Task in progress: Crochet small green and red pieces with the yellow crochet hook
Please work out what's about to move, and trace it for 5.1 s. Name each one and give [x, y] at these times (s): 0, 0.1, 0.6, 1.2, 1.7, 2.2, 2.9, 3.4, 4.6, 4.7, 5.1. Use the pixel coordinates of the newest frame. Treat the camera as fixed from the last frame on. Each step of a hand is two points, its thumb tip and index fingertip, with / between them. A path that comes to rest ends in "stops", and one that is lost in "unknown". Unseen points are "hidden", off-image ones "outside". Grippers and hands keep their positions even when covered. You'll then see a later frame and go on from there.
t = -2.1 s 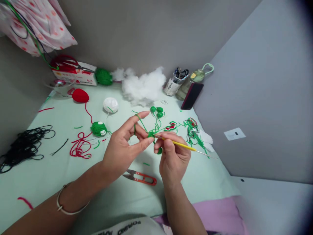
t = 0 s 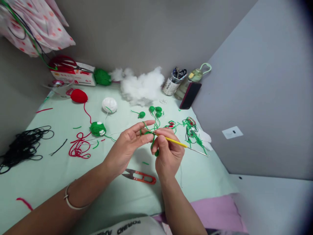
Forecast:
yellow crochet hook: [177, 143] [174, 145] [180, 147] [177, 145] [183, 142] [176, 138] [188, 137] [185, 135] [177, 139] [176, 143] [186, 135]
small green crochet piece with stem: [154, 140] [153, 140] [154, 144] [153, 145] [143, 138] [145, 136] [144, 137] [145, 138] [148, 142] [148, 141] [146, 143]
right hand: [160, 134]/[155, 132] [156, 136]/[152, 132] [163, 137]/[158, 134] [159, 136]/[155, 134] [166, 135]/[161, 134] [162, 133]/[156, 132] [169, 133]/[162, 132] [173, 131]/[166, 132] [161, 133]/[155, 131] [157, 136]/[151, 132] [170, 131]/[163, 132]

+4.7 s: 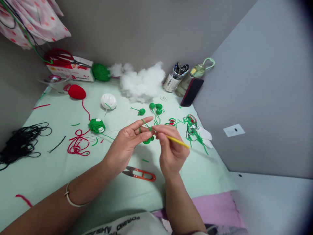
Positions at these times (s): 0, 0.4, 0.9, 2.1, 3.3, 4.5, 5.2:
yellow crochet hook: [178, 141] [187, 133] [172, 148] [163, 136] [144, 162] [163, 135] [168, 136]
orange thread snips: [140, 174] [140, 174] [140, 174] [140, 174] [153, 132] [147, 135] [149, 139]
small green crochet piece with stem: [148, 139] [146, 141] [144, 144] [141, 139] [138, 147] [139, 141] [136, 138]
left hand: [154, 132]/[155, 118] [153, 131]/[153, 116] [153, 128]/[155, 121] [148, 126]/[150, 118] [151, 140]/[158, 125] [148, 133]/[151, 121] [147, 139]/[147, 141]
right hand: [157, 134]/[151, 130] [171, 129]/[164, 130] [160, 135]/[153, 131] [150, 136]/[148, 130] [151, 135]/[152, 128] [148, 130]/[151, 141] [152, 132]/[156, 144]

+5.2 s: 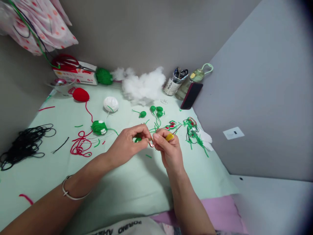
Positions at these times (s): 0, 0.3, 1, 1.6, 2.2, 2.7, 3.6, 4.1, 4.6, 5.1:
yellow crochet hook: [169, 138] [159, 142] [144, 159] stops
orange thread snips: [151, 140] [147, 134] [156, 128] [150, 130] [153, 139] [155, 169] [150, 184] stops
small green crochet piece with stem: [137, 140] [130, 142] [132, 137] [134, 141] [141, 143] [147, 144] [130, 156] stops
green yarn ball with white core: [99, 128] [99, 128] [99, 128] [99, 128] [99, 128] [99, 128] [99, 128] [108, 118] [139, 141] [139, 137]
left hand: [149, 140]/[149, 142] [140, 129]/[139, 131] [144, 124]/[141, 128] [146, 130]/[143, 133] [151, 132]/[149, 133] [149, 139]/[145, 141] [124, 140]/[123, 133] [111, 134]/[105, 115] [136, 155]/[139, 143] [136, 153]/[138, 141]
right hand: [154, 133]/[157, 145] [147, 144]/[151, 152] [161, 130]/[154, 129] [151, 132]/[148, 133] [143, 141]/[143, 133] [146, 145]/[146, 151] [151, 139]/[146, 131] [144, 145]/[140, 140] [141, 151]/[139, 142] [142, 145]/[140, 135]

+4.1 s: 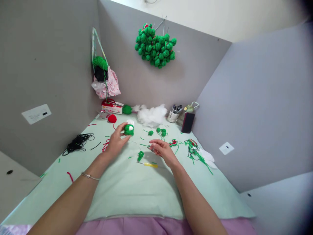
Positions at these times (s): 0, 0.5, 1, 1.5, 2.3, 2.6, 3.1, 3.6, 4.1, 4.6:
green yarn ball with white core: [129, 130] [147, 147] [148, 144] [155, 140] [148, 143] [146, 145] [145, 143] [147, 140] [152, 139] [145, 113]
loose green yarn bundle: hidden hidden hidden [142, 145] [134, 142] [139, 151] [137, 150] [136, 144] [125, 132] [119, 102]
left hand: [131, 137]/[129, 125] [146, 152]/[148, 142] [146, 149]/[148, 142] [142, 145]/[138, 145] [136, 137]/[137, 137] [144, 148]/[143, 144] [142, 145]/[139, 144] [136, 140]/[133, 141] [123, 127]/[124, 129] [117, 100]/[117, 102]
right hand: [151, 143]/[149, 143] [149, 147]/[148, 143] [150, 144]/[149, 139] [159, 137]/[158, 140] [152, 141]/[149, 137] [146, 145]/[147, 141] [144, 148]/[146, 137] [149, 143]/[147, 145] [153, 141]/[153, 143] [149, 115]/[148, 115]

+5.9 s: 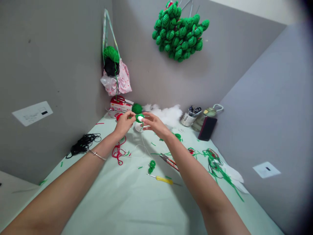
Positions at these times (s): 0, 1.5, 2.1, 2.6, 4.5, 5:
green yarn ball with white core: [140, 118] [141, 122] [140, 123] [141, 123] [140, 146] [140, 146]
left hand: [138, 116]/[137, 116] [139, 125]/[140, 123] [138, 127]/[137, 128] [137, 126]/[137, 126] [150, 152]/[152, 151] [152, 150]/[154, 148]
right hand: [141, 119]/[142, 116] [141, 117]/[144, 118] [141, 118]/[142, 119] [157, 108]/[156, 108] outside outside

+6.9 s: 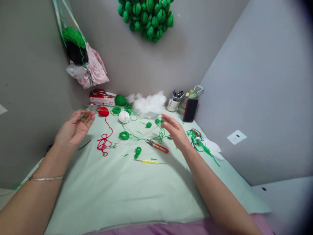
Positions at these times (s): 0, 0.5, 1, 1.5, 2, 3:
small green crochet piece with stem: [138, 152] [136, 153] [140, 154] [154, 156] [149, 161] [149, 161]
left hand: [80, 110]/[80, 114] [111, 135]/[108, 136] [149, 148]/[149, 140] [144, 150]/[141, 156] [105, 127]/[104, 129] [106, 126]/[105, 128]
right hand: [164, 122]/[163, 117] [141, 153]/[137, 154] [141, 142]/[144, 143] [150, 152]/[152, 151] [163, 135]/[164, 137] [164, 126]/[164, 130]

